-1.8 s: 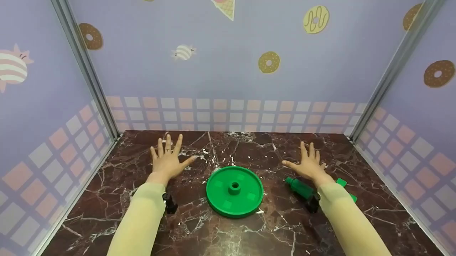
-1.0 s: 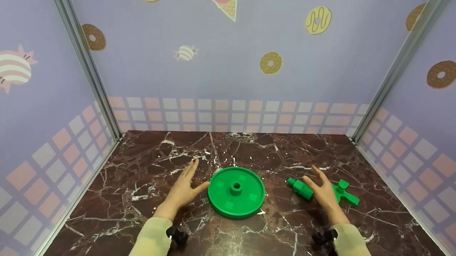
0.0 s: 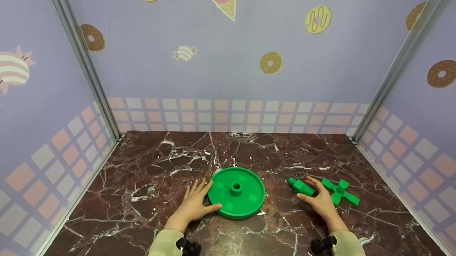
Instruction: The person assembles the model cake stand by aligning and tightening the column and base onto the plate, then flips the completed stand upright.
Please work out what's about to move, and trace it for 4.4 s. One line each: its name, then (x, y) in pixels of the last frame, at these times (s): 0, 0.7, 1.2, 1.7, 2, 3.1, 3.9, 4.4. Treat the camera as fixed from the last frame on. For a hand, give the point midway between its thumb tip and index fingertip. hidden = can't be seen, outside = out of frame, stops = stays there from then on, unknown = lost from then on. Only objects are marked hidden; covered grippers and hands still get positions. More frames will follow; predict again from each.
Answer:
green cylindrical column: (301, 188) (301, 187) (301, 186) (299, 185) (298, 185) (266, 171) (241, 174) (238, 177)
right hand: (299, 182) (300, 186) (300, 183) (299, 181) (298, 178) (264, 165) (240, 165) (236, 169)

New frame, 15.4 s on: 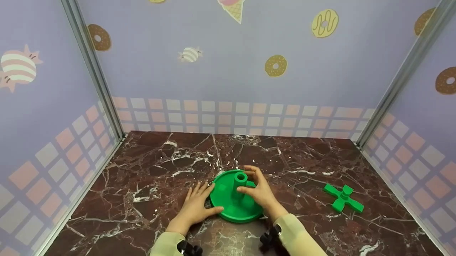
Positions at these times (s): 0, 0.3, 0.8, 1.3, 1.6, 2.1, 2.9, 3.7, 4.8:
right hand: (237, 175) (237, 175) (237, 177) (238, 178) (238, 178) (237, 176) (237, 176) (237, 176) (252, 174)

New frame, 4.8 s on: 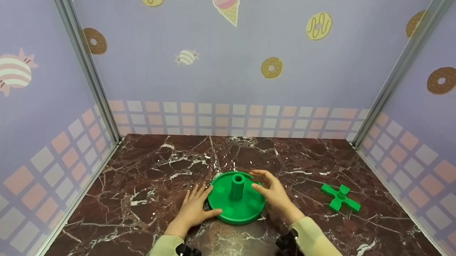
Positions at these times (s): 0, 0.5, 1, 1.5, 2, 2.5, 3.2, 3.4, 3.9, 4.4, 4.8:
green cross-shaped base: (341, 197) (341, 197) (341, 197) (341, 197) (340, 197) (340, 197) (332, 192) (323, 188) (301, 181) (289, 182) (276, 181)
right hand: (249, 175) (287, 177) (332, 180) (347, 191) (343, 198) (343, 198) (335, 193) (327, 188) (310, 182) (295, 179) (282, 175)

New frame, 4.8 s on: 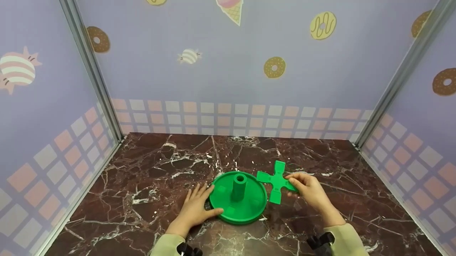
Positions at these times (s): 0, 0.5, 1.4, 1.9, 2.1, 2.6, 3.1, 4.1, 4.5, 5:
green cross-shaped base: (278, 181) (258, 170) (241, 174) stops
right hand: (284, 176) (266, 165) (249, 167) (248, 168) (244, 168) (242, 174) (241, 175) (245, 175) (253, 163) (252, 166)

